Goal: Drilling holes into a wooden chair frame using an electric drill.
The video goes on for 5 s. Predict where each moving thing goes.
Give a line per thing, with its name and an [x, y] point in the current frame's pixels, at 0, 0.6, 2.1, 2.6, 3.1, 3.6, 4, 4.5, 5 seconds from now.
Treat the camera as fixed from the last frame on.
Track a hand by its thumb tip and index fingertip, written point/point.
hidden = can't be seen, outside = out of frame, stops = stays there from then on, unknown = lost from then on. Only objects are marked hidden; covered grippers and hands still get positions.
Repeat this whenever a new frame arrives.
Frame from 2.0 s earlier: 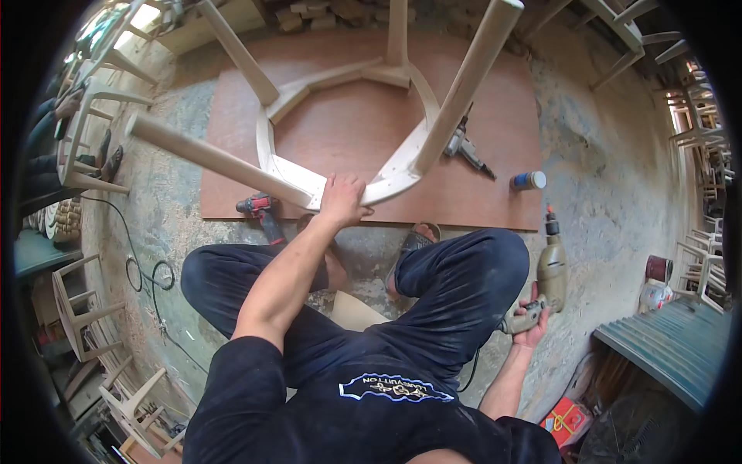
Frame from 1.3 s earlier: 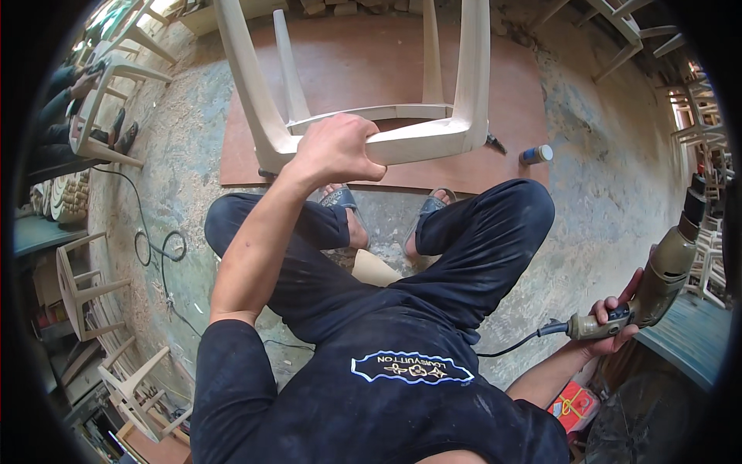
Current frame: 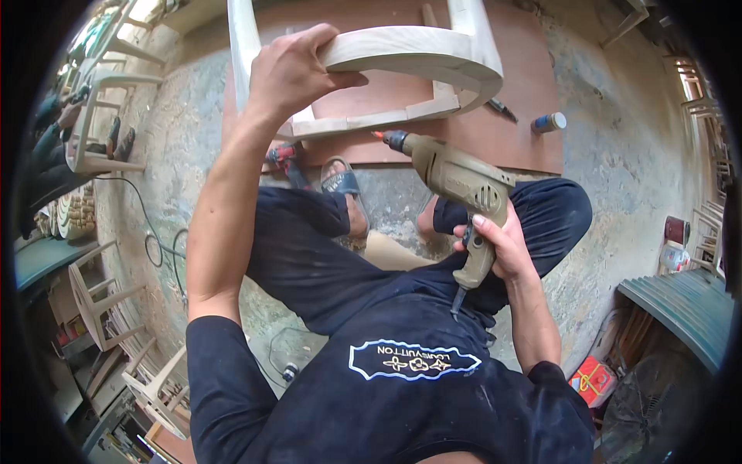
light wooden chair frame: [377, 116] [363, 80] [334, 45] [334, 50] [335, 58] stops
olive-green corded electric drill: [464, 183] [402, 130] [366, 145] [360, 159] [364, 153] [368, 153] stops
left hand: [358, 76]/[334, 46] [339, 85]/[318, 58] [255, 56]/[222, 67] [256, 54]/[215, 82] [243, 69]/[207, 82] [242, 76]/[213, 76] [246, 61]/[211, 80] [247, 60]/[211, 78] [243, 66]/[210, 74]
right hand: [476, 218]/[480, 190] [404, 149]/[411, 137] [374, 172]/[390, 155] [366, 189]/[385, 169] [376, 178]/[383, 146] [380, 182]/[390, 148] stops

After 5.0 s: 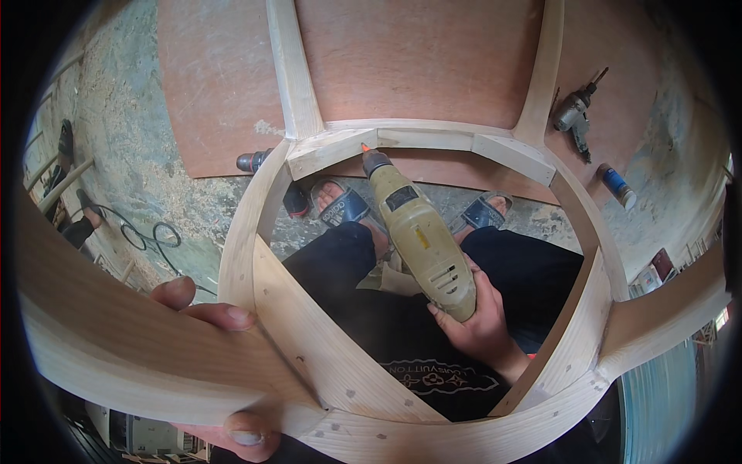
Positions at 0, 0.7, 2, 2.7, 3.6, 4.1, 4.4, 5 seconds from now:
light wooden chair frame: [417, 137] [413, 135] [409, 135] [408, 149] [412, 175] [379, 152] [385, 146] [392, 142]
olive-green corded electric drill: [423, 241] [436, 228] [441, 228] [449, 223] [438, 224] [438, 224] [451, 221] [430, 234]
left hand: [238, 424]/[112, 297] [243, 421]/[126, 296] [245, 413]/[118, 306] [247, 410]/[128, 291] [263, 402]/[171, 280] [267, 417]/[155, 297] [270, 411]/[165, 295] [269, 418]/[171, 297]
right hand: [430, 307]/[457, 255] [432, 301]/[461, 266] [436, 298]/[460, 262] [444, 289]/[472, 253] [438, 286]/[464, 253] [430, 292]/[457, 261] [443, 286]/[464, 247] [427, 298]/[456, 273]

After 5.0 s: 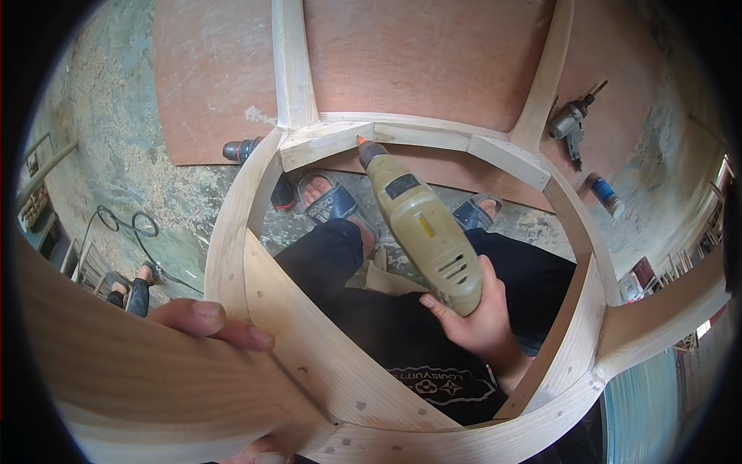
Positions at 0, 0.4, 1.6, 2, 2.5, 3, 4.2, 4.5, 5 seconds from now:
light wooden chair frame: [414, 133] [416, 130] [432, 131] [432, 132] [429, 130] [432, 130] [418, 130] [419, 131] [423, 134]
olive-green corded electric drill: [427, 234] [415, 236] [419, 231] [416, 230] [412, 232] [411, 234] [407, 232] [412, 230] [411, 227]
left hand: [274, 441]/[151, 298] [278, 441]/[138, 308] [263, 435]/[146, 320] [281, 446]/[134, 365] [265, 435]/[129, 295] [266, 426]/[136, 296] [285, 446]/[142, 301] [269, 434]/[131, 300] [262, 437]/[132, 295]

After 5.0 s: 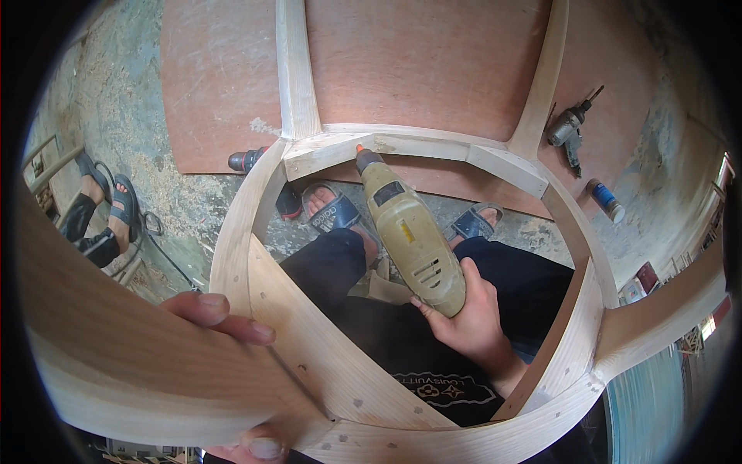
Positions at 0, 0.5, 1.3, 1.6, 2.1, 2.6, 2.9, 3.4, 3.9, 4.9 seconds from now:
olive-green corded electric drill: [410, 235] [409, 235] [408, 235] [408, 234] [415, 233] [417, 232] [412, 234] [441, 246] [482, 221] [462, 227]
left hand: [259, 428]/[140, 292] [263, 434]/[132, 292] [255, 423]/[126, 288] [264, 412]/[149, 284] [273, 418]/[156, 269] [276, 421]/[162, 265] [272, 423]/[155, 261] [259, 440]/[132, 268] [320, 321]/[323, 300] [371, 148]/[378, 154]

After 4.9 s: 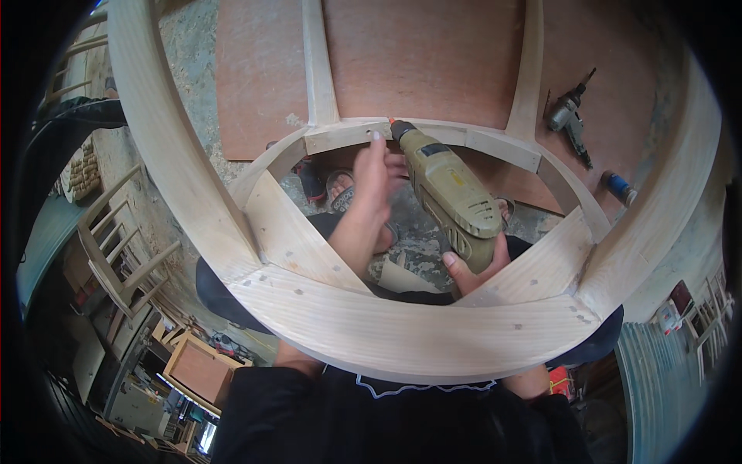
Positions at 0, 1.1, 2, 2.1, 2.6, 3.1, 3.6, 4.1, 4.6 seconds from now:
olive-green corded electric drill: [454, 193] [438, 198] [416, 194] [415, 191] [417, 191] [415, 189] [425, 203] [402, 217] [404, 213]
left hand: [379, 132]/[389, 142] [383, 130]/[406, 146] [373, 149]/[409, 158] [374, 149]/[410, 158] [374, 147]/[409, 157] [367, 132]/[398, 142] [374, 133]/[400, 152] [343, 141]/[366, 160] [337, 143]/[362, 161]
right hand: [444, 254]/[477, 217] [433, 258]/[452, 230] [407, 251]/[440, 225] [408, 249]/[440, 224] [411, 248]/[442, 218] [411, 246]/[439, 217] [428, 267]/[449, 222] [422, 280]/[434, 206] [423, 272]/[431, 204]

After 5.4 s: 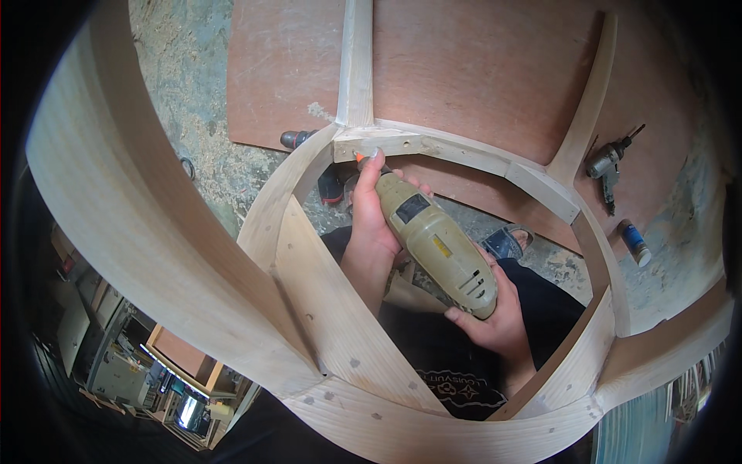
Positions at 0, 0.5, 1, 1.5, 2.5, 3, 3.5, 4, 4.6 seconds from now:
light wooden chair frame: [458, 151] [458, 151] [473, 153] [468, 146] [469, 146] [462, 153] stops
olive-green corded electric drill: [441, 246] [437, 235] [442, 231] [432, 240] [425, 245] [425, 247] [421, 249] [423, 243] [421, 242]
left hand: [369, 152]/[395, 175] [325, 319]/[326, 283] [213, 355]/[221, 210] [216, 375]/[228, 217] [226, 410]/[217, 209] [216, 392]/[221, 216] [222, 367]/[227, 213] [230, 362]/[228, 213] [223, 358]/[229, 216]
right hand: [445, 314]/[469, 245] [447, 305]/[465, 247] [457, 296]/[475, 225] [444, 310]/[471, 270] [446, 311]/[470, 269] [442, 310]/[470, 273] [436, 313]/[466, 275] stops

